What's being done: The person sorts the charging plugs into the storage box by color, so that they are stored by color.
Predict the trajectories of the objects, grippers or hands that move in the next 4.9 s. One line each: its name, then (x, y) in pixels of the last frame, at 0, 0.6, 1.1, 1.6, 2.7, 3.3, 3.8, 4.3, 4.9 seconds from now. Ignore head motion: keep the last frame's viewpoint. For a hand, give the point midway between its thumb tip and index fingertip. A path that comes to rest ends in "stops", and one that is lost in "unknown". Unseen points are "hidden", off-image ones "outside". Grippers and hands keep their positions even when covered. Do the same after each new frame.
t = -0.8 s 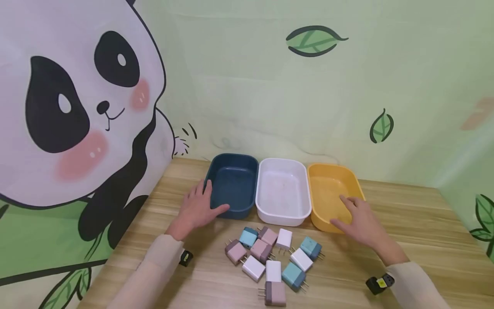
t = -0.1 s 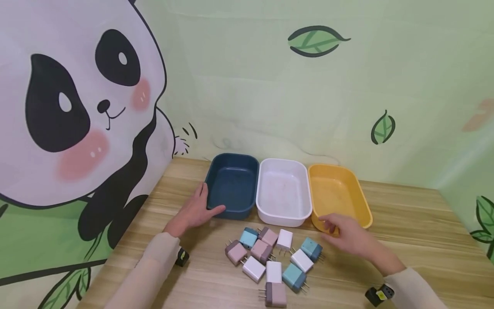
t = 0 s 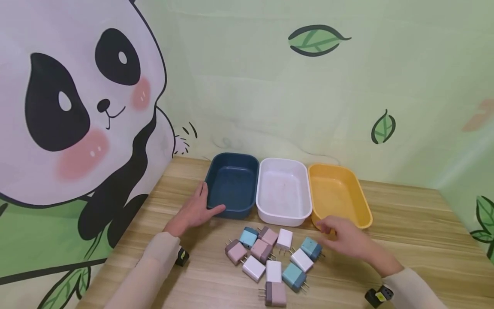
white charging plug: (302, 260) (302, 260) (301, 260) (303, 260) (273, 210) (259, 196) (252, 192) (247, 191) (247, 187)
right hand: (308, 227) (297, 250) (293, 251) (294, 250) (267, 209) (254, 194) (247, 189) (243, 188) (243, 185)

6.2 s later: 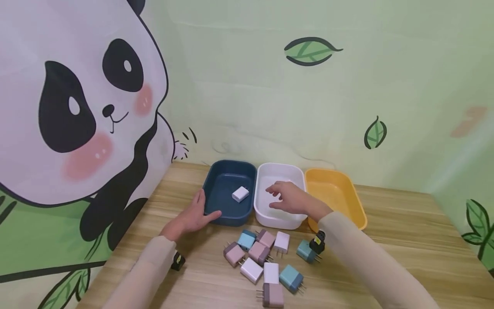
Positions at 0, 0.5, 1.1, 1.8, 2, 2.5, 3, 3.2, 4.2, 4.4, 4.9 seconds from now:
white charging plug: (282, 241) (282, 241) (282, 241) (281, 241) (282, 241) (282, 239) (278, 233) (277, 227) (265, 212) (262, 209) (256, 204)
right hand: (263, 195) (275, 217) (278, 234) (273, 237) (273, 237) (274, 234) (272, 227) (271, 223) (260, 209) (257, 206) (252, 201)

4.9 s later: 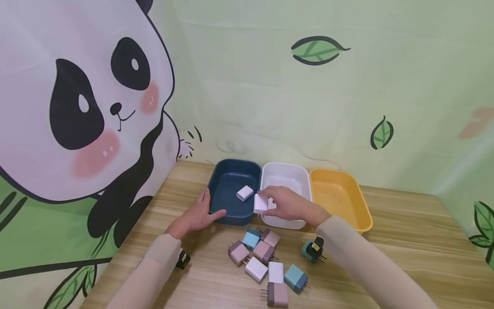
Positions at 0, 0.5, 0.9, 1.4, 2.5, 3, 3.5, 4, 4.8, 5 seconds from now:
white charging plug: (261, 203) (257, 200) (252, 195) (247, 194) (236, 193) (229, 198) stops
right hand: (257, 201) (253, 197) (249, 193) (244, 192) (233, 189) (235, 186) (254, 194) (267, 219) (270, 259) (269, 262)

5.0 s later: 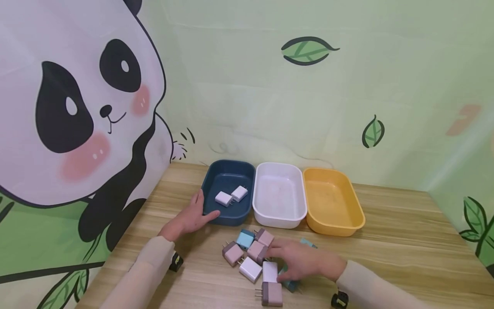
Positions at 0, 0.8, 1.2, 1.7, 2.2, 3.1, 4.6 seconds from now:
white charging plug: (269, 272) (270, 272) (270, 271) (270, 271) (272, 272) (275, 258) (265, 219)
right hand: (264, 260) (264, 265) (263, 265) (263, 263) (265, 264) (269, 251) (260, 215)

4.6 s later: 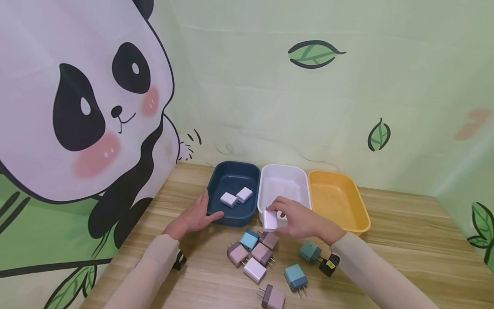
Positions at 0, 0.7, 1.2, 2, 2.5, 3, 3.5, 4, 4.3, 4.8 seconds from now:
white charging plug: (270, 220) (262, 211) (256, 205) (251, 199) (247, 198) (246, 200) (246, 201) (244, 208) stops
right hand: (265, 216) (258, 207) (252, 201) (247, 195) (243, 195) (242, 196) (243, 198) (247, 196) (251, 202) (253, 222)

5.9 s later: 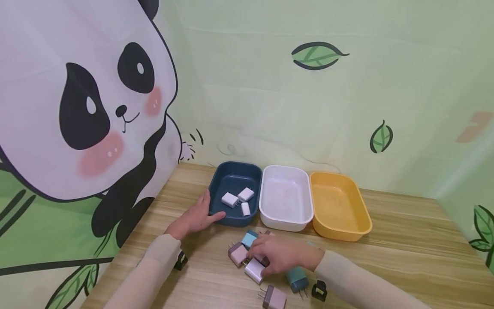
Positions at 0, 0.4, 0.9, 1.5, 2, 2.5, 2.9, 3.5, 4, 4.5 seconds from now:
white charging plug: (255, 271) (256, 271) (256, 271) (257, 269) (261, 259) (266, 245) (268, 232) (262, 220) (257, 211) (251, 206)
right hand: (250, 257) (251, 260) (251, 262) (254, 259) (257, 251) (262, 239) (263, 228) (257, 216) (252, 209) (247, 204)

